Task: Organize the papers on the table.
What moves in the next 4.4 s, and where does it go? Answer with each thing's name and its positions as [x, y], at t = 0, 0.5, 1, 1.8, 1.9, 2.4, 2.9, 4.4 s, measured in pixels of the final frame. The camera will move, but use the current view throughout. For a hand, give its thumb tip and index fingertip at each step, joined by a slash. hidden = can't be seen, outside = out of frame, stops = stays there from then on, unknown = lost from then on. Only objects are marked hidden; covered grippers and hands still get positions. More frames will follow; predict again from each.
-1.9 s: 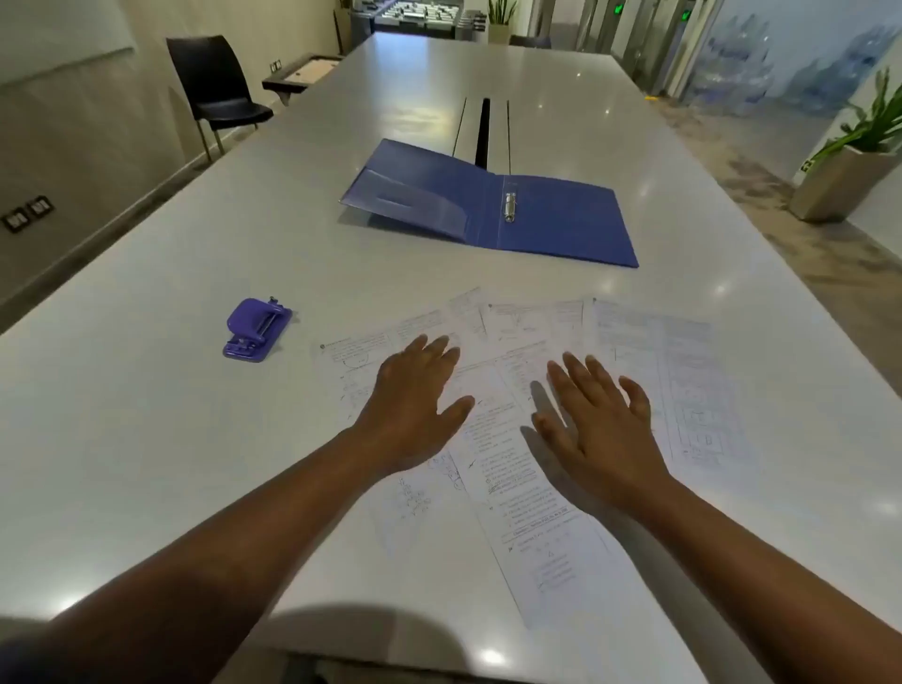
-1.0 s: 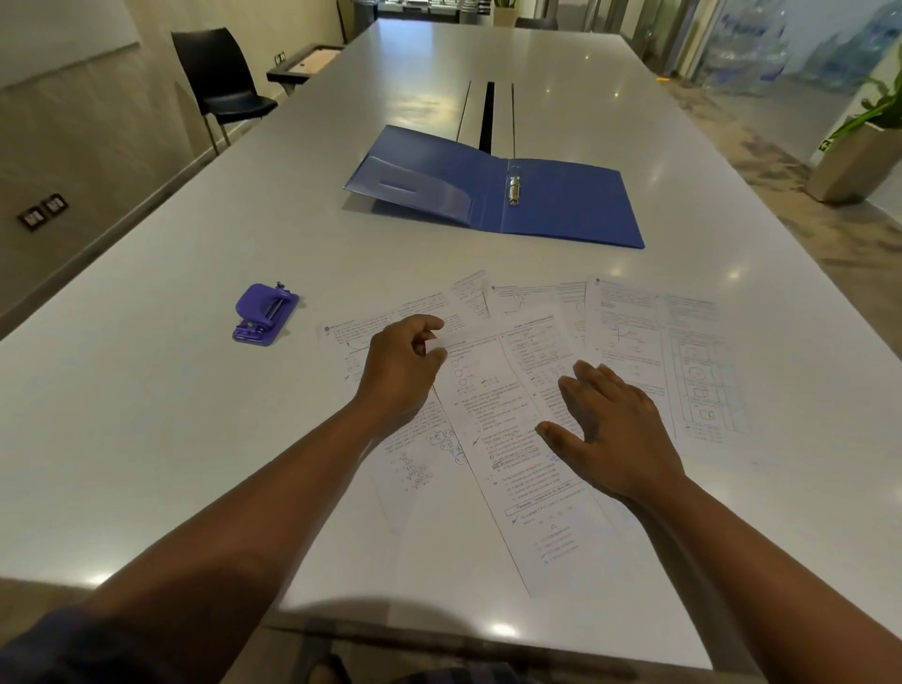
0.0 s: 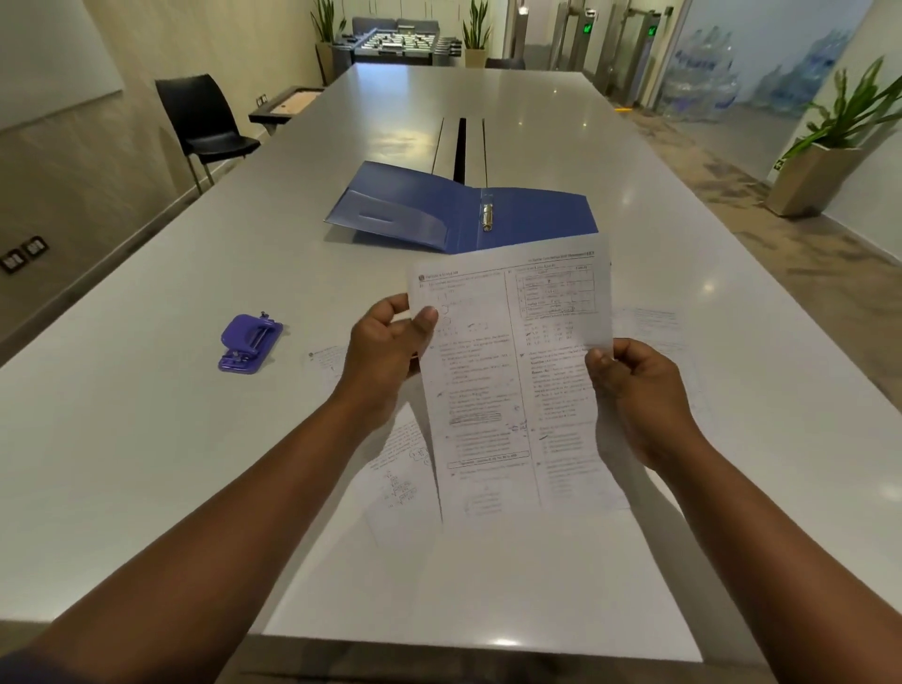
printed sheet with dense text: [520, 378] [500, 379] [485, 372] [486, 384] [487, 384] [490, 389] [470, 369] [380, 185]
printed sheet with boxed diagrams: [655, 336] [655, 336] [655, 336] [657, 381] [657, 382] [652, 369] [675, 300] [531, 265]
left hand: [431, 310]/[427, 306] [441, 324]/[443, 317] [426, 321]/[427, 319] [427, 331]/[429, 328] [427, 333]/[431, 329] [430, 334]/[434, 330] [402, 303]/[411, 314] [426, 240]/[428, 228]
right hand: [592, 352]/[582, 356] [613, 373]/[625, 362] [639, 405]/[712, 403] [658, 425]/[703, 418] [662, 426]/[698, 420] [689, 394]/[698, 390] [742, 329]/[717, 355] [577, 320]/[583, 285]

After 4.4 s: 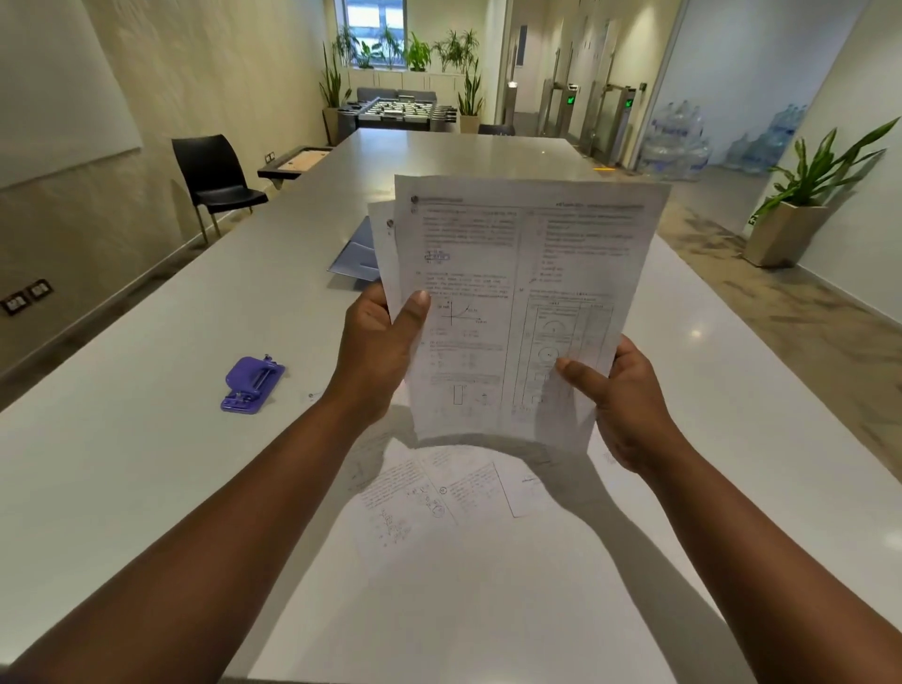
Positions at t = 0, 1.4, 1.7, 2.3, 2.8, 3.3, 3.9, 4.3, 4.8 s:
printed sheet with boxed diagrams: [513, 317] [459, 393] [451, 409] [451, 419] [440, 417] [417, 401] [406, 385] hidden hidden
printed sheet with circle diagram: hidden [554, 418] [554, 418] [555, 416] [571, 399] [550, 368] [504, 337] [488, 341] [494, 336]
left hand: [423, 292]/[424, 282] [404, 367]/[408, 362] [399, 388]/[400, 379] [399, 401]/[402, 394] [390, 397]/[390, 389] [391, 380]/[394, 374] [418, 360]/[431, 351] [435, 320]/[432, 325] [429, 311]/[429, 308]
right hand: [560, 364]/[564, 333] [578, 419]/[608, 396] [571, 439]/[622, 446] [593, 439]/[614, 434] [648, 407]/[638, 407] [624, 376]/[616, 383] [563, 373]/[564, 359] [551, 364]/[549, 350] [542, 354]/[541, 330]

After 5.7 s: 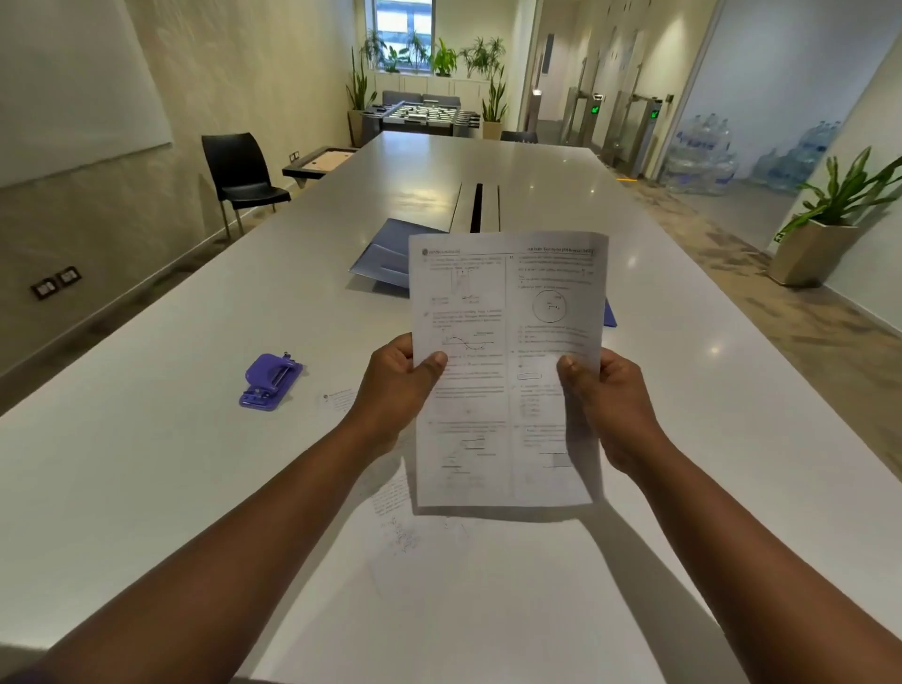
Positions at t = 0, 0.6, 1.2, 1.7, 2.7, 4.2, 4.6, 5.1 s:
printed sheet with circle diagram: [507, 369] [471, 439] [458, 452] [462, 450] [522, 378] hidden hidden hidden
printed sheet with handwritten notes: [395, 494] [395, 494] [395, 494] [359, 465] [332, 384] [466, 395] [475, 398] [476, 367]
left hand: [441, 351]/[445, 341] [351, 427]/[324, 401] [336, 410]/[324, 385] [340, 399]/[336, 391] [297, 236]/[304, 242] [368, 258]/[373, 254] [385, 260]/[391, 267] [386, 236]/[386, 236]
right hand: [563, 355]/[554, 360] [515, 408]/[509, 418] [500, 423]/[496, 434] [498, 421]/[494, 431] [569, 367]/[562, 371] [563, 339]/[525, 344] [548, 349]/[528, 364] [532, 355]/[523, 341]

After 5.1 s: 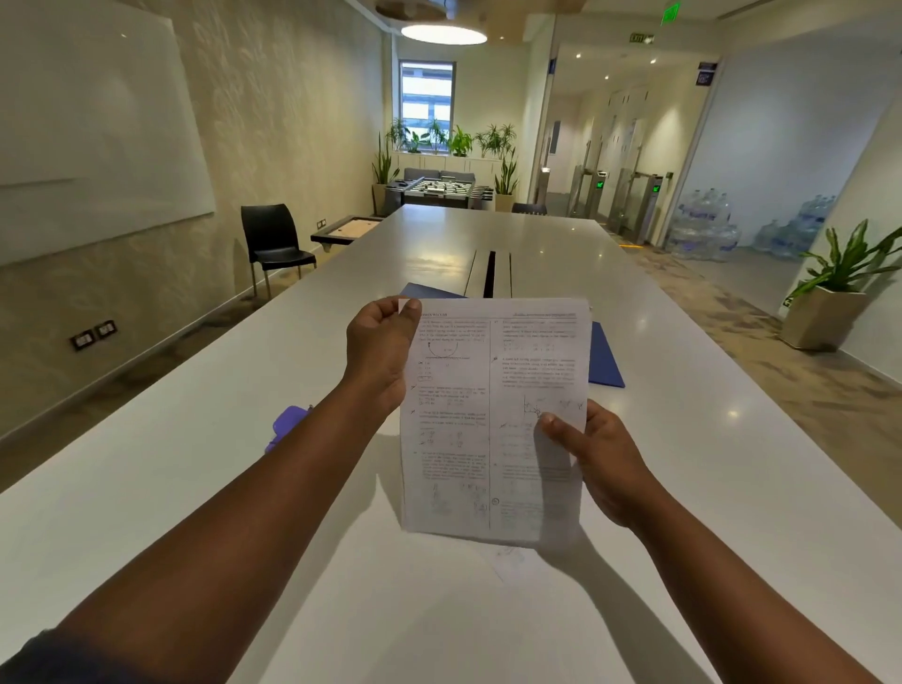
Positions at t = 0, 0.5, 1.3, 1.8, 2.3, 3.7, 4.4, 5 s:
printed sheet with handwritten notes: [493, 420] [509, 378] [511, 400] [454, 468] [461, 478] [424, 435] hidden hidden
printed sheet with branching diagrams: [514, 561] [514, 561] [514, 561] [514, 561] [549, 460] [525, 405] [525, 357] [533, 390]
left hand: [415, 303]/[414, 303] [445, 326]/[446, 316] [451, 393]/[455, 382] [410, 448]/[412, 438] [415, 450]/[415, 446] [446, 410]/[453, 405] [455, 362]/[454, 355] [473, 376]/[472, 381]
right hand: [544, 411]/[535, 398] [557, 393]/[551, 376] [531, 428]/[533, 402] [546, 479]/[584, 460] [544, 493]/[574, 472] [575, 441]/[569, 443] [559, 419]/[563, 390] [547, 435]/[546, 410]

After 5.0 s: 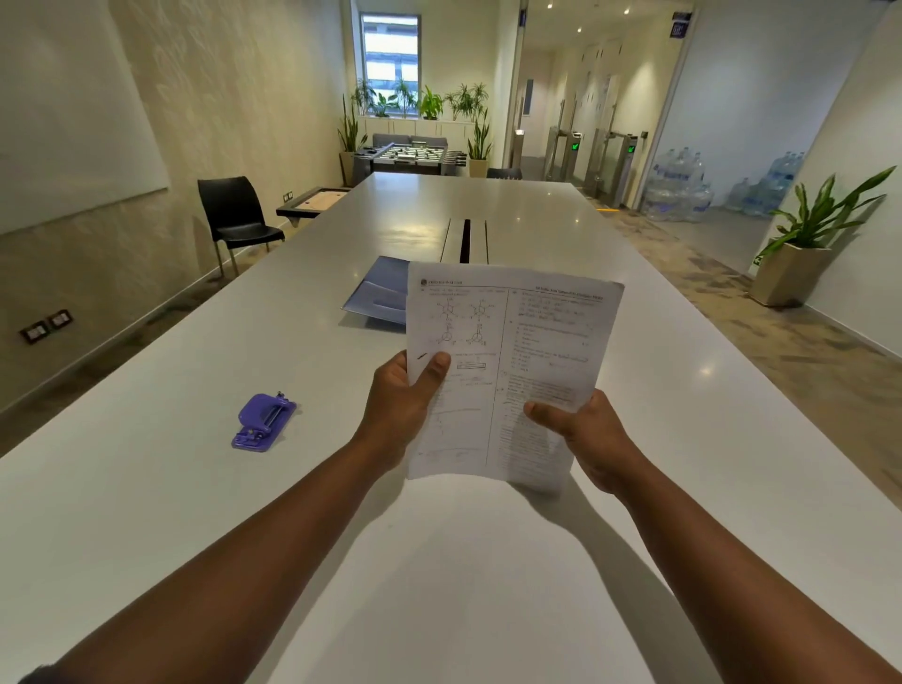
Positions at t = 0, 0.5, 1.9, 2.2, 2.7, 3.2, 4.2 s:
printed sheet with branching diagrams: [500, 378] [503, 367] [505, 371] [505, 387] [497, 413] [495, 418] [495, 427]
left hand: [446, 353]/[446, 358] [431, 355]/[435, 351] [445, 405]/[449, 392] [447, 399]/[451, 392] [421, 310]/[429, 318] [410, 304]/[415, 318] [405, 317]/[407, 322]
right hand: [526, 410]/[525, 384] [537, 406]/[533, 379] [532, 421]/[527, 401] [551, 384]/[541, 377] [541, 409]/[532, 400] [538, 411]/[530, 403] [538, 411]/[530, 408]

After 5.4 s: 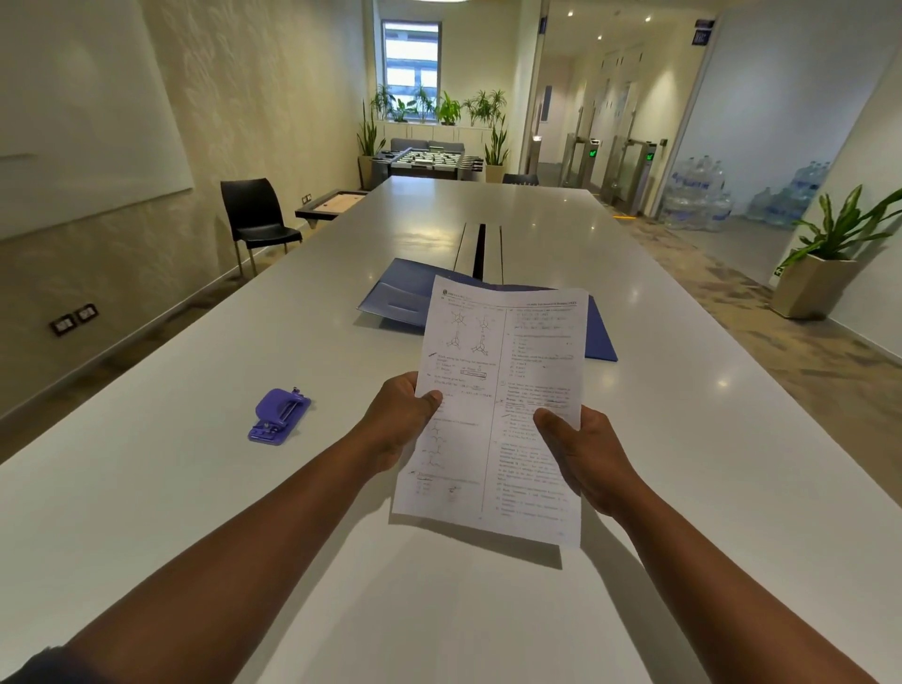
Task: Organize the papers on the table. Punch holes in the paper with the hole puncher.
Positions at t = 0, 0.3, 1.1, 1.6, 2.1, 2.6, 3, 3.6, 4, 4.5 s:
printed sheet with branching diagrams: [498, 409] [489, 412] [421, 417] [459, 415] [580, 437] [574, 449] [572, 449] [560, 445] [560, 429] [557, 441]
purple hole puncher: [279, 415] [279, 415] [287, 411] [335, 402] [475, 424] [482, 433] stops
left hand: [440, 388]/[445, 383] [430, 396]/[435, 389] [295, 385]/[284, 380] [337, 390]/[332, 395] [468, 417]/[469, 422] [480, 419]/[473, 420] [480, 416]/[473, 413] [470, 421]/[470, 418] stops
right hand: [537, 409]/[531, 402] [530, 408]/[521, 400] [460, 414]/[450, 410] [498, 411]/[490, 411] [619, 433]/[610, 433] [615, 444]/[606, 446] [609, 443]/[602, 444] [601, 441]/[594, 441] [599, 424]/[592, 423] [596, 436]/[586, 435]

